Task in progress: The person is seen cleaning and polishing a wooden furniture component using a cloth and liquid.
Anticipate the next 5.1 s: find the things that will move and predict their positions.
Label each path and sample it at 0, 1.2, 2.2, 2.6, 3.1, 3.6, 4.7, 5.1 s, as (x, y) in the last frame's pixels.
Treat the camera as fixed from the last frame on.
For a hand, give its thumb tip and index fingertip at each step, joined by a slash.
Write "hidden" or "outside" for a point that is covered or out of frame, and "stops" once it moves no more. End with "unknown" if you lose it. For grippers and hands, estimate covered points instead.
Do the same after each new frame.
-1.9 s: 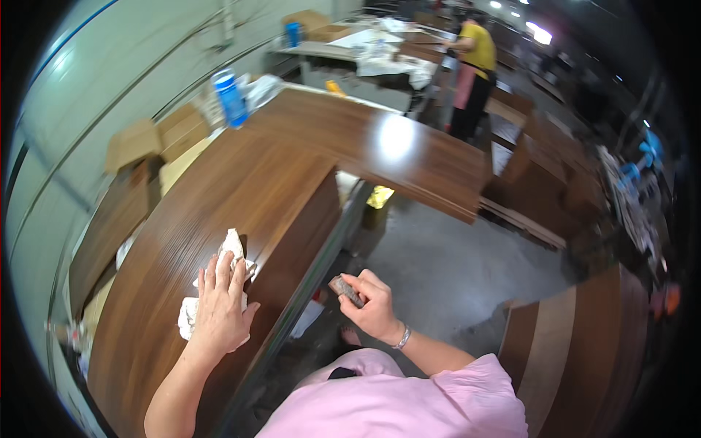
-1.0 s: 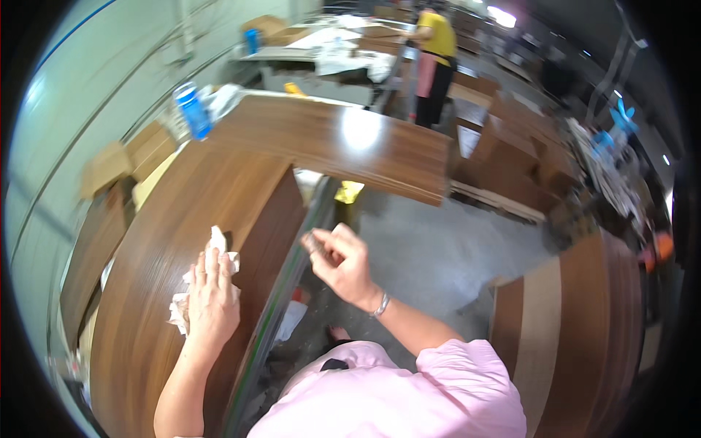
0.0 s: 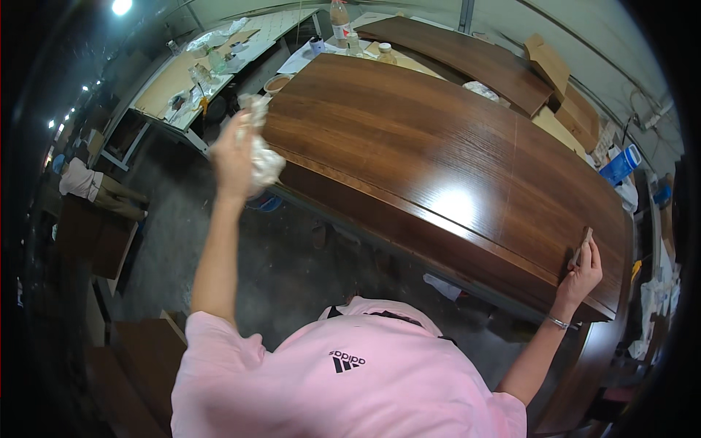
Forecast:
stained white cloth: (261, 151) (406, 198) (377, 143) (384, 149) (458, 133) (455, 132) (458, 135) (474, 138)
small brown-stained scraper: (582, 246) (582, 252) (556, 207) (405, 193) (294, 158) (221, 142) (239, 150) (258, 133)
left hand: (250, 123)/(250, 112) (417, 217)/(427, 200) (404, 140)/(398, 115) (388, 191)/(402, 177) (304, 176)/(300, 161) (236, 153)/(233, 138) (245, 153)/(239, 152) (267, 137)/(262, 135)
right hand: (587, 243)/(586, 235) (585, 250)/(586, 240) (563, 216)/(564, 195) (427, 206)/(414, 169) (454, 152)/(457, 135) (455, 152)/(457, 134) (465, 158)/(465, 142) (486, 168)/(488, 151)

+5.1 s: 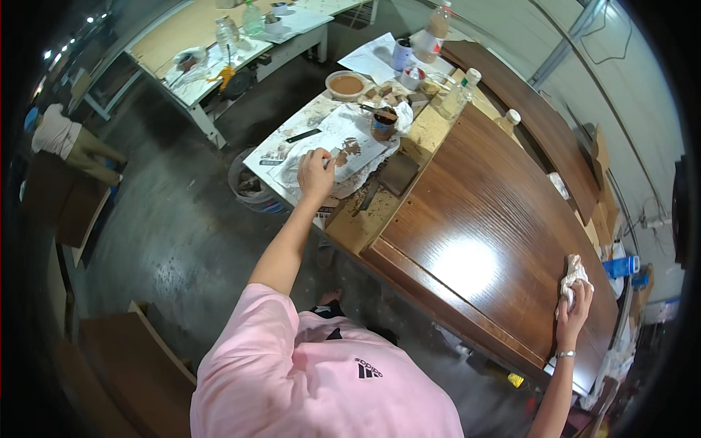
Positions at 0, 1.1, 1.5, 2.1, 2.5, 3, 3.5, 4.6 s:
dark sanding block: (396, 173) (396, 173) (396, 173) (396, 173) (407, 172) (404, 147) (367, 222) (369, 221)
left hand: (336, 161)/(329, 157) (350, 217)/(382, 185) (339, 222)/(371, 192) (362, 245)/(401, 206) (400, 181)/(402, 173) (396, 164)/(395, 142) (379, 259)/(361, 208) (371, 251)/(359, 223)
right hand: (566, 301)/(574, 288) (557, 284)/(567, 280) (551, 278)/(562, 273) (572, 299)/(581, 288) (573, 302)/(582, 291) (575, 296)/(583, 287) (577, 288)/(584, 281) (576, 286)/(584, 280)

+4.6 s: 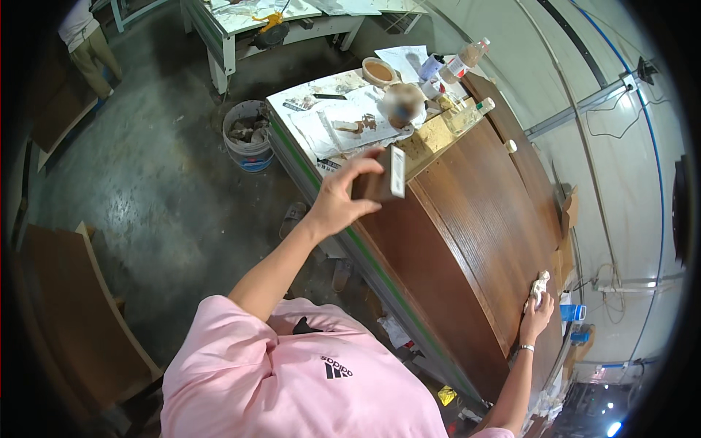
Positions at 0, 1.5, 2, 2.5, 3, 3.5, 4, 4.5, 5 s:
dark sanding block: (386, 175) (382, 156) stops
left hand: (377, 205)/(380, 172) (406, 201)/(423, 177) (406, 205)/(423, 176) (399, 192)/(412, 180) (396, 190)/(405, 183) (400, 187)/(406, 181) (407, 192)/(406, 182) (402, 187)/(405, 184) (398, 186)/(402, 184)

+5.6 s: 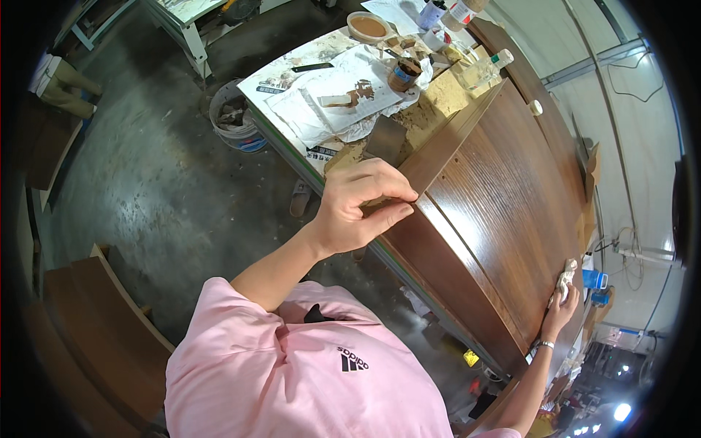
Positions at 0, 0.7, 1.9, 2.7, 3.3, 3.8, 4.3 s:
stained white cloth: (566, 278) (566, 278) (565, 284) (543, 201) (482, 134) stops
flat black blade: (312, 67) (312, 67) (320, 67) (374, 172) (401, 186) (407, 190) (406, 199)
left hand: (409, 206)/(410, 196) (404, 206)/(408, 197) (315, 71)/(315, 67) (371, 193)/(365, 198) (412, 201)/(404, 211) (415, 204)/(408, 211) (411, 207)/(402, 220)
right hand: (560, 291)/(567, 286) (560, 292)/(567, 286) (558, 298)/(565, 290) (543, 225)/(547, 210) (485, 156)/(479, 134) stops

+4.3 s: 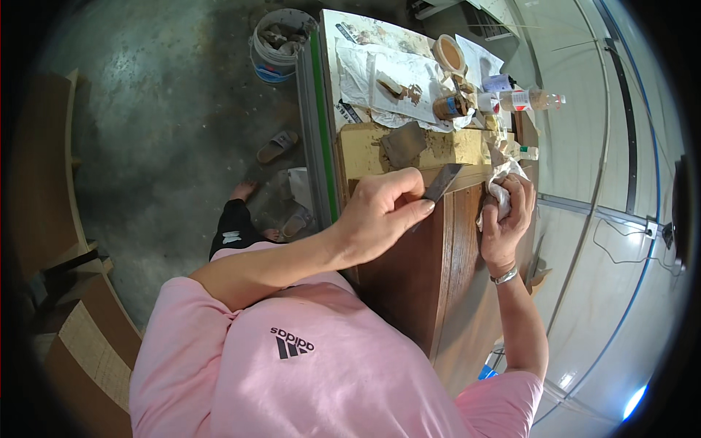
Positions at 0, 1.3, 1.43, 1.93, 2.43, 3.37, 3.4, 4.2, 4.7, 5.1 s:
stained white cloth: (503, 186) (503, 180) (503, 182) (504, 185) (504, 185) (505, 184) (505, 182) (506, 180) (455, 222) (442, 177)
flat black blade: (438, 187) (407, 179) (426, 189) (434, 185) (440, 181) (440, 189) (440, 186) (382, 97) stops
left hand: (424, 200)/(410, 207) (413, 210)/(399, 213) (415, 215)/(397, 218) (423, 246)/(409, 233) (439, 220)/(438, 196) (445, 220)/(443, 202) (444, 215)/(440, 199) (454, 148)/(461, 105) (446, 220)/(469, 195) (427, 173)/(447, 163)
right hand: (492, 203)/(499, 186) (493, 209)/(500, 189) (492, 211)/(499, 191) (493, 211)/(500, 192) (492, 212)/(499, 193) (494, 209)/(500, 192) (493, 209)/(500, 192) (501, 192)/(503, 178) (466, 173)/(463, 177) (472, 165)/(469, 181)

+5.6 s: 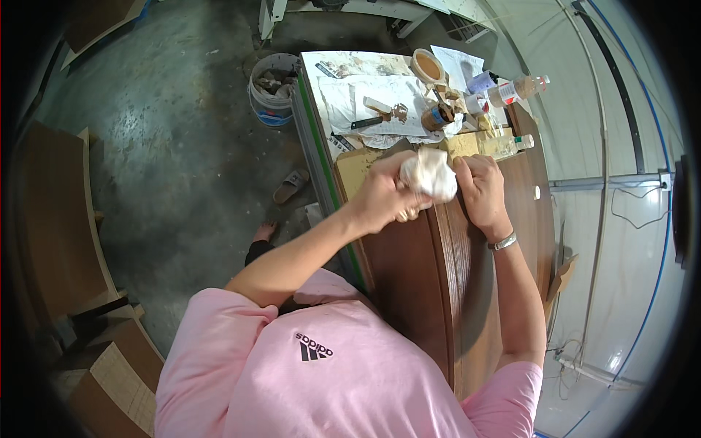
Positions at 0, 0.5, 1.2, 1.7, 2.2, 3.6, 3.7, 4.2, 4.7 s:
stained white cloth: (427, 181) (390, 136) (424, 130) (422, 136) (414, 172) (397, 112) (403, 114) (409, 119) (390, 141)
clear bottle with white cap: (536, 193) (536, 193) (521, 205) (526, 203) (595, 193) (444, 96) (447, 97) (539, 137) (525, 193)
left hand: (436, 193)/(437, 170) (383, 122)/(396, 126) (410, 95)/(432, 111) (427, 115)/(430, 115) (415, 167)/(425, 161) (394, 80)/(403, 81) (400, 82)/(409, 83) (399, 95)/(411, 92) (382, 120)/(391, 118)
right hand: (456, 158)/(463, 179) (453, 165)/(454, 177) (510, 208)/(513, 208) (530, 198)/(530, 197) (630, 193)/(621, 185) (449, 103)/(451, 105) (453, 104)/(454, 107) (558, 120)/(559, 126) (526, 175)/(524, 186)

